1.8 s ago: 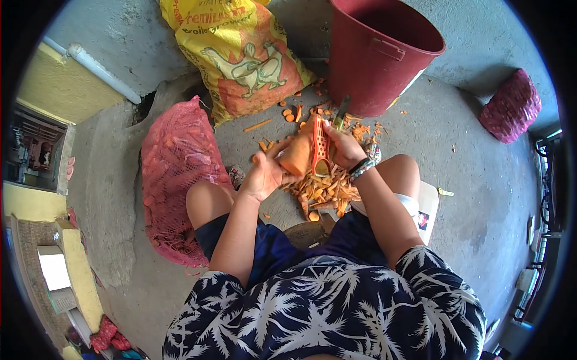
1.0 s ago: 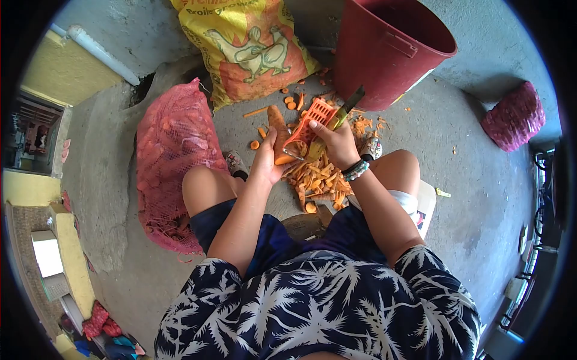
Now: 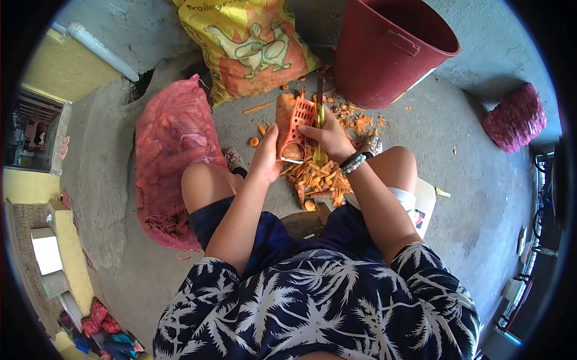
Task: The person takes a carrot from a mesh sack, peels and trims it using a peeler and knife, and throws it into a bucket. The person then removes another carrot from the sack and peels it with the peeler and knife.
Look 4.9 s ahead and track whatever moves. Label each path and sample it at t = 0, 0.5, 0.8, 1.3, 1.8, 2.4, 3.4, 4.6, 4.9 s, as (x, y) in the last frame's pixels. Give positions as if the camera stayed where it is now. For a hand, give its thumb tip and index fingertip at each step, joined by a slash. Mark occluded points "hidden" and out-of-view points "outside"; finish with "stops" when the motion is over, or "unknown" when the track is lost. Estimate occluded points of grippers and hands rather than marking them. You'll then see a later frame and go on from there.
large carrot: (286, 124) (297, 143) (281, 120) (299, 135) (293, 129) (284, 118) (276, 118) (278, 114) (280, 112)
orange plastic peeler: (300, 124) (356, 78) (308, 108) (354, 71) (313, 96) (307, 110) (310, 108) (317, 111) (321, 114)
knife with yellow-green handle: (319, 117) (368, 85) (330, 107) (368, 79) (332, 101) (328, 108) (332, 108) (296, 141) (295, 147)
left hand: (274, 123)/(290, 125) (283, 133)/(299, 137) (271, 115)/(284, 114) (284, 125)/(298, 126) (278, 120)/(292, 118) (269, 113)/(285, 110) (263, 117)/(280, 113) (290, 136)/(276, 108) (291, 140)/(276, 107)
right hand: (301, 127)/(305, 107) (349, 83)/(360, 77) (310, 108)/(316, 91) (347, 73)/(357, 67) (314, 101)/(321, 87) (307, 114)/(312, 99) (311, 111)/(316, 97) (304, 147)/(287, 122) (306, 151)/(288, 126)

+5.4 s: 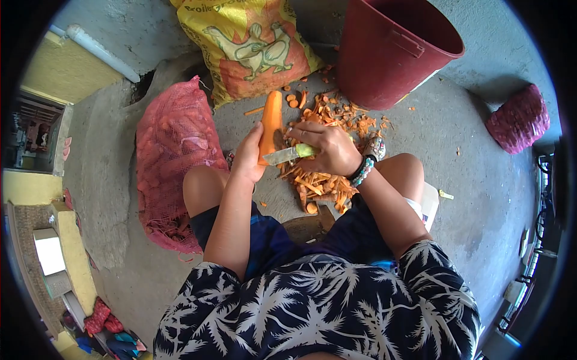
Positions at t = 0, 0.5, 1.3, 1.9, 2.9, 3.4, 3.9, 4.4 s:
large carrot: (271, 128) (283, 128) (260, 122) (300, 142) (279, 127) (273, 120) (286, 132) (293, 131)
orange plastic peeler: hidden hidden (298, 116) (356, 74) (323, 110) (311, 115) (335, 89) (314, 103)
knife with yellow-green handle: (298, 151) (292, 157) (335, 134) (363, 92) (339, 122) (325, 129) (346, 106) (332, 111)
left hand: (258, 122)/(273, 122) (269, 129)/(283, 131) (269, 128)/(265, 116) (281, 134)/(303, 137) (267, 122)/(282, 122) (265, 123)/(280, 119) (268, 125)/(286, 124) (273, 124)/(293, 124)
right hand: (306, 163)/(292, 133) (303, 167)/(287, 143) (314, 122)/(320, 115) (342, 81)/(345, 83) (317, 117)/(324, 106) (303, 126)/(316, 107) (325, 99)/(335, 87) (307, 115)/(313, 95)

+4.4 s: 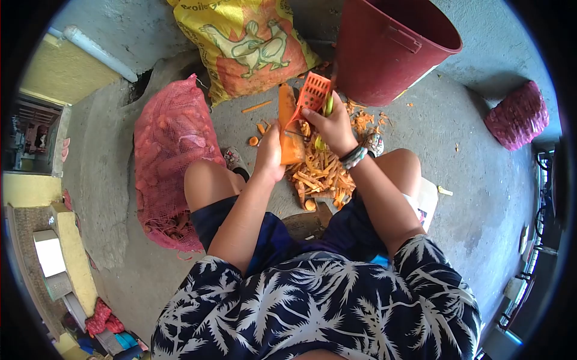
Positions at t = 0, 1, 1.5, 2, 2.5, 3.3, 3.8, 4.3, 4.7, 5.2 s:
large carrot: (289, 127) (270, 119) (287, 133) (268, 118) (274, 123) (272, 124) (299, 139) (305, 137) (297, 139) (282, 124)
orange plastic peeler: (310, 98) (314, 111) (363, 73) (312, 112) (319, 103) (304, 112) (349, 75) (333, 77) (307, 110) (327, 99)
knife with yellow-green handle: (328, 106) (327, 126) (372, 88) (329, 121) (337, 114) (323, 117) (359, 87) (348, 88) (326, 115) (343, 113)
left hand: (269, 120)/(290, 120) (255, 117)/(273, 113) (267, 122)/(291, 126) (258, 116)/(275, 113) (259, 116)/(278, 114) (258, 119)/(275, 116) (284, 128)/(301, 132) (313, 167)/(308, 131) (310, 166)/(300, 126) (270, 122)/(282, 118)
right hand: (303, 110)/(309, 90) (304, 118)/(314, 111) (348, 78)/(357, 73) (303, 119)/(311, 108) (312, 111)/(318, 99) (303, 121)/(306, 112) (337, 81)/(345, 76) (326, 90)/(336, 81) (306, 113)/(312, 96) (320, 106)/(325, 101)

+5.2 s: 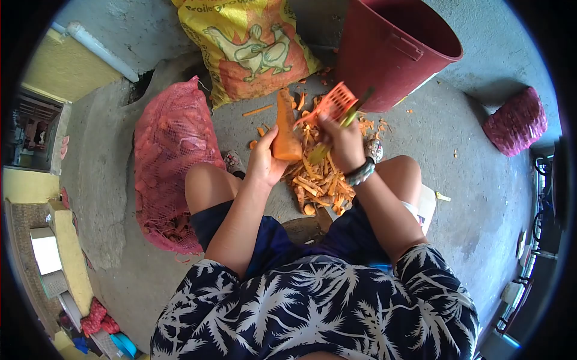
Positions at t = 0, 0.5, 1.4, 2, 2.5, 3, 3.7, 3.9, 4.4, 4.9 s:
large carrot: (286, 129) (290, 126) (289, 127) (276, 125) (276, 126) (305, 135) (299, 145) (288, 133) (301, 140) (279, 131)
orange plastic peeler: (331, 105) (313, 112) (307, 111) (314, 115) (312, 111) (339, 88) (382, 79) (355, 95) (335, 83) (331, 117)
knife with yellow-green handle: (346, 120) (331, 119) (326, 116) (331, 128) (333, 118) (355, 101) (389, 94) (357, 116) (350, 98) (342, 128)
left hand: (274, 127)/(286, 122) (273, 123)/(291, 121) (271, 124)/(289, 121) (259, 120)/(276, 116) (260, 121)/(278, 119) (310, 160)/(298, 137) (305, 161)/(297, 144) (286, 135)/(292, 126) (312, 167)/(303, 128) (285, 130)/(276, 115)
right hand: (324, 112)/(329, 107) (309, 118)/(315, 105) (303, 119)/(308, 104) (305, 122)/(314, 112) (311, 118)/(315, 113) (337, 94)/(343, 88) (371, 80)/(378, 81) (354, 93)/(354, 95) (332, 93)/(337, 90) (326, 118)/(326, 116)

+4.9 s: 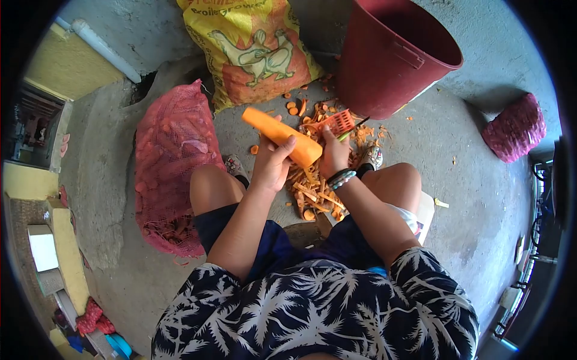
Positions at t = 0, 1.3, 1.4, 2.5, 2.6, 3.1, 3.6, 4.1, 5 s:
large carrot: (283, 137) (283, 146) (278, 145) (279, 151) (278, 151) (278, 148) (287, 153) (279, 141) (295, 171)
orange plastic peeler: (334, 123) (322, 110) (302, 126) (301, 118) (301, 118) (320, 112) (308, 119) (314, 122) (323, 128)
knife with yellow-green handle: (344, 135) (332, 124) (312, 140) (311, 132) (311, 131) (355, 138) (318, 134) (333, 145) (358, 164)
left hand: (290, 136)/(280, 120) (290, 149)/(295, 142) (288, 146)/(288, 140) (289, 145)/(290, 151) (290, 147)/(290, 152) (291, 157)/(290, 152) (296, 162)/(296, 155) (284, 153)/(266, 140) (303, 178)/(303, 176)
right hand: (328, 125)/(328, 123) (324, 124)/(333, 118) (315, 140)/(319, 133) (309, 126)/(314, 122) (310, 125)/(314, 120) (329, 126)/(334, 123) (321, 130)/(326, 128) (345, 151)/(347, 150) (333, 144)/(337, 139)

